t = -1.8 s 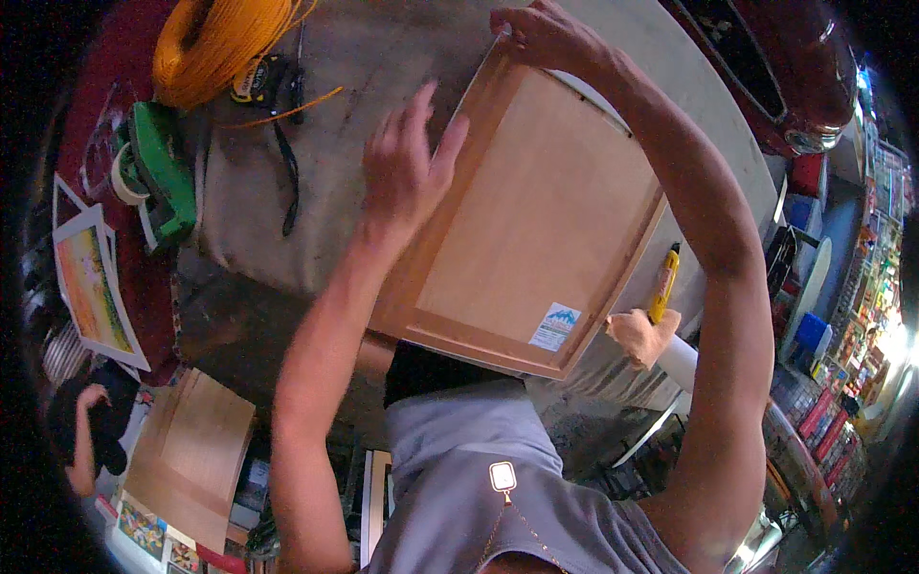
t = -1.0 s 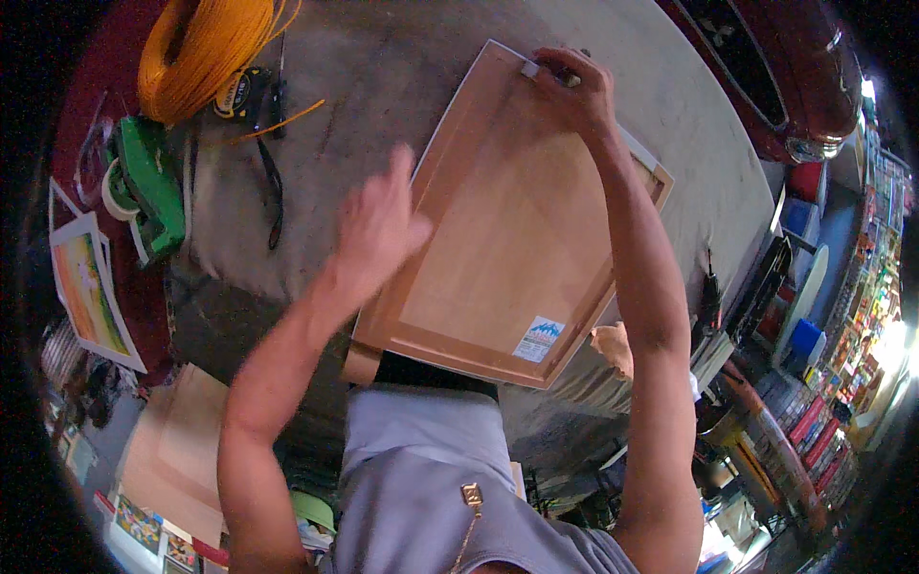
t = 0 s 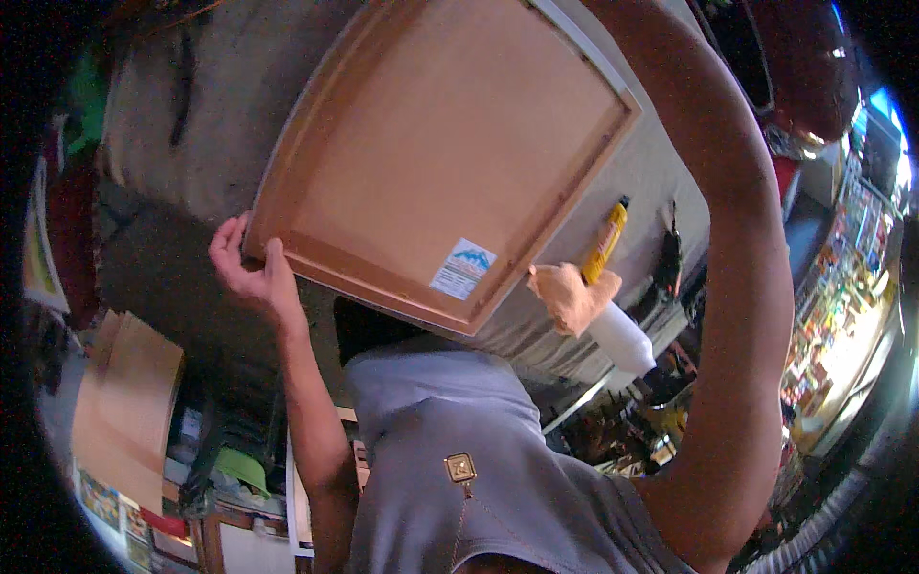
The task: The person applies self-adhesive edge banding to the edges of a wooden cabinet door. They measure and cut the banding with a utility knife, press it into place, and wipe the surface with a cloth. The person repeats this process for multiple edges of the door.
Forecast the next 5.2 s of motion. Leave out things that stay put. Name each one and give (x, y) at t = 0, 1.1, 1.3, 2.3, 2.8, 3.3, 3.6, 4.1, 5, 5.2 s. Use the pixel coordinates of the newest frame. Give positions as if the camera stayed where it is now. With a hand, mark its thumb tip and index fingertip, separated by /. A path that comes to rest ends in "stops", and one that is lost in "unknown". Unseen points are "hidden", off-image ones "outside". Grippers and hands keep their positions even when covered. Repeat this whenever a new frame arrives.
brown tape roll: (253, 253) (241, 286) (234, 292) (238, 283) (242, 278) (242, 278) (243, 277) (246, 272) (168, 160) (168, 160)
yellow utility knife: (605, 244) (530, 199) (313, 263) (247, 297) (270, 306) (252, 304) (242, 300) (285, 308) outside outside
left hand: (270, 239)/(233, 219) (274, 262)/(256, 236) (265, 265)/(251, 242) (259, 255)/(249, 250) (256, 251)/(249, 247) (260, 252)/(251, 255) (260, 254)/(248, 253) (266, 256)/(245, 255) (308, 56)/(303, 31) (355, 11)/(355, 7)
right hand: outside (587, 208)/(581, 199) (360, 271)/(374, 255) (295, 283)/(290, 262) (324, 292)/(323, 274) (309, 282)/(314, 264) (303, 276)/(311, 262) (350, 299)/(356, 274) outside outside

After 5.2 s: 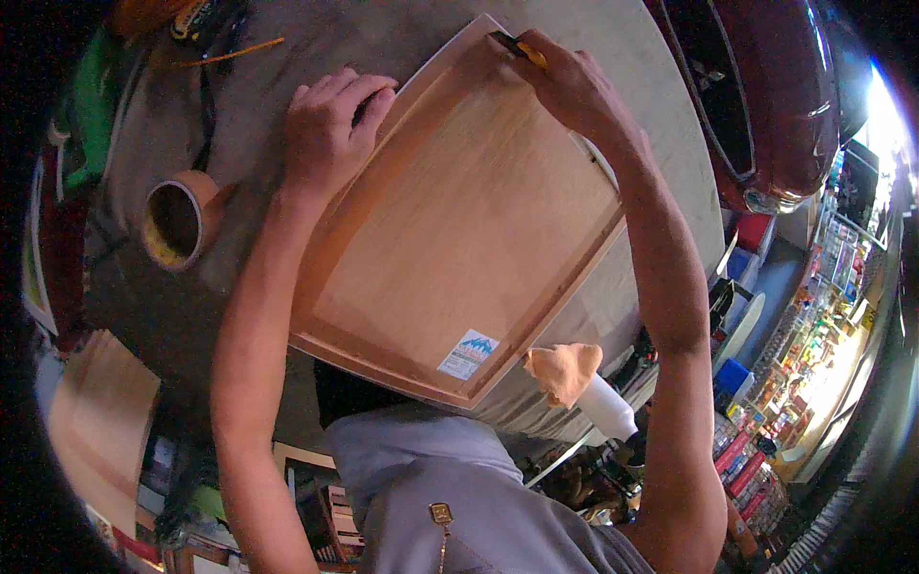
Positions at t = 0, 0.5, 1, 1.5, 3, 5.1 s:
brown tape roll: (182, 220) (182, 220) (191, 220) (159, 196) stops
yellow utility knife: (528, 55) (609, 118) (655, 258) (655, 275) stops
peach cloth: (563, 372) (563, 372) (563, 372) (529, 392) (260, 253) (345, 71)
left hand: (388, 92)/(387, 86) (408, 131)/(392, 93) (190, 248)/(199, 159) (341, 380)/(360, 265) (340, 202)/(348, 194) (455, 46)/(458, 40)
right hand: (515, 61)/(516, 53) (596, 128)/(591, 107) (639, 280)/(660, 239) (522, 425)/(540, 413) (369, 318)/(400, 310) (366, 320)/(395, 313)

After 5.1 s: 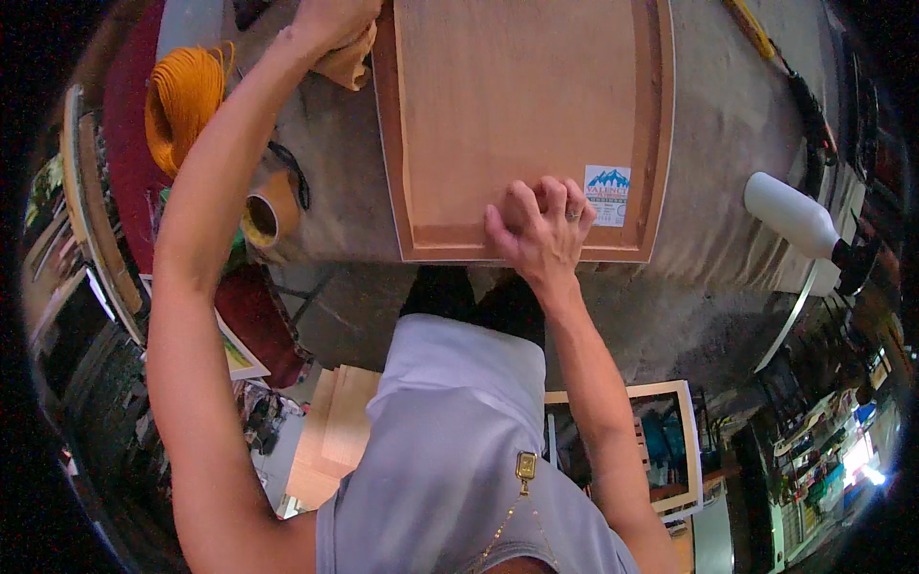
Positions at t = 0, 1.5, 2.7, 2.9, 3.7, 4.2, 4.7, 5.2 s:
peach cloth: (345, 60) (355, 77) (323, 174) (321, 197) (356, 260) (335, 211) (329, 49) (347, 188)
left hand: outside (398, 2)/outside (397, 148)/(401, 137) (399, 172)/(404, 158) (392, 210)/(402, 195) (414, 171)/(421, 162) outside (423, 217)/(431, 213)
right hand: (496, 211)/(515, 191) (501, 204)/(520, 182) (502, 200)/(525, 180) (500, 199)/(523, 178) (499, 193)/(526, 170) (500, 197)/(524, 175) (500, 204)/(525, 183) (501, 208)/(526, 186)

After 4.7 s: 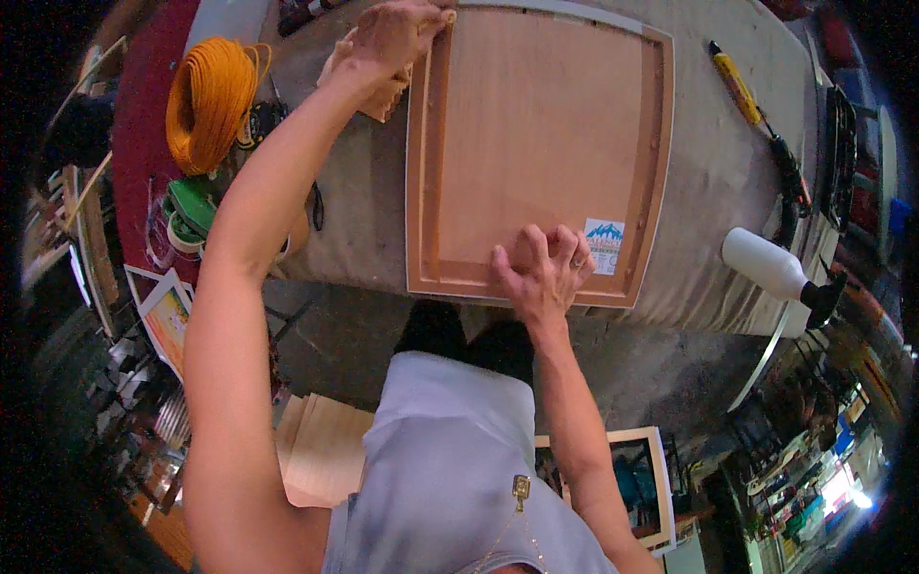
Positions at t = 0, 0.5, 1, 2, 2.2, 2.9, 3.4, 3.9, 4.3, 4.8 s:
wooden framed panel: (540, 151) (540, 151) (540, 151) (540, 151) (540, 151) (531, 145) (534, 187) (584, 169) (586, 184) (586, 184)
brown tape roll: (294, 235) (294, 235) (294, 235) (294, 235) (294, 235) (294, 235) (294, 235) (294, 235) (369, 286) (459, 260)
peach cloth: (373, 83) (367, 223) (375, 77) (328, 146) (315, 157) stops
left hand: (443, 23)/(442, 15) (431, 256)/(439, 254) (457, 14)/(448, 7) (376, 121)/(381, 85) (448, 24)/outside (450, 15)/(434, 0) (362, 203)/(365, 181) (368, 230)/(310, 194) (367, 298)/(351, 250) (445, 178)/(443, 167)
right hand: (501, 252)/(526, 234) (502, 256)/(527, 237) (503, 258)/(528, 235) (429, 265)/(467, 221) (439, 268)/(473, 226) (520, 269)/(556, 280) (653, 249)/(661, 244) (700, 214)/(717, 199) (415, 370)/(415, 304) (429, 286)/(458, 277)

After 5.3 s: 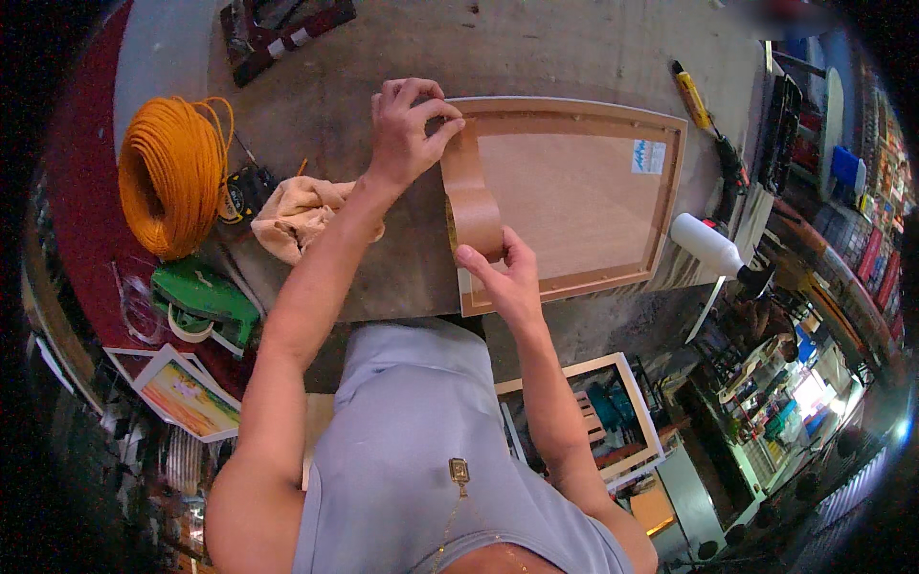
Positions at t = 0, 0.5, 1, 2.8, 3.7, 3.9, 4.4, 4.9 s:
brown tape roll: (474, 227) (481, 219) (479, 217) (471, 332) (482, 335) stops
left hand: (458, 127)/(451, 114) (470, 107)/(462, 95) (465, 98)/(460, 79) (540, 55)/(532, 1) (509, 264)/(472, 231) (500, 260)/(457, 236) (443, 85)/(402, 59) (451, 102)/(386, 71)
right hand: (458, 251)/(469, 244) (459, 243)/(467, 226) (458, 243)/(466, 223) (469, 321)/(464, 325) (467, 102)/(459, 92) (453, 106)/(443, 100) (468, 123)/(417, 86) (470, 117)/(411, 82)

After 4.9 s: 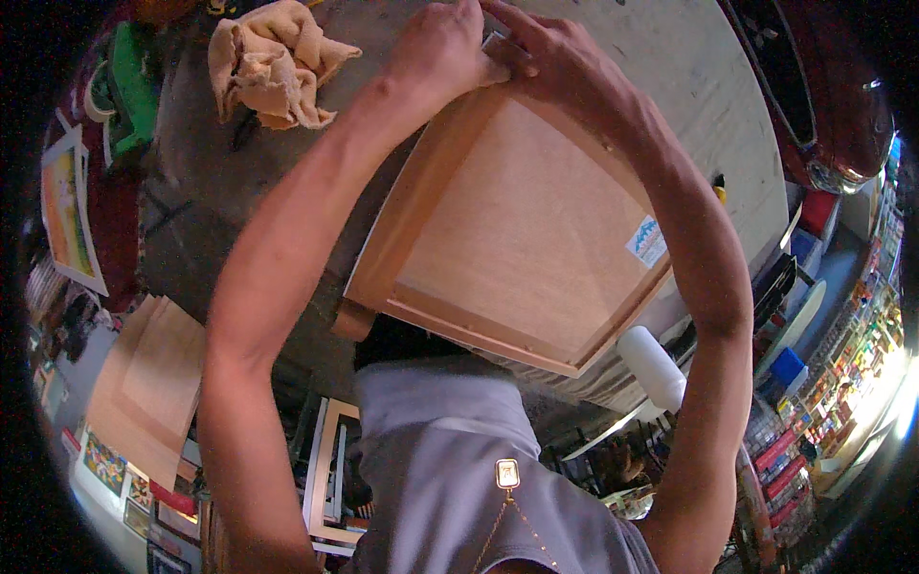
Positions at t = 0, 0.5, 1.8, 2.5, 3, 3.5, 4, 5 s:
brown tape roll: (353, 320) (353, 320) (322, 318) (317, 326) (317, 330) (318, 334) (323, 327) (319, 327)
yellow utility knife: (719, 188) (719, 188) (724, 220) (480, 285) (439, 310) (414, 306) (429, 314) (426, 306)
left hand: (497, 52)/outside (445, 137)/(426, 66) (383, 291)/(351, 277) (376, 295)/(354, 275) (371, 293)/(355, 282) (362, 288)/(353, 281) stops
right hand: (505, 73)/outside (520, 64)/(499, 6) (717, 183)/(734, 178) (489, 300)/(485, 219) (426, 332)/(435, 272) (426, 326)/(401, 297) (437, 334)/(413, 307) (421, 316)/(412, 292)

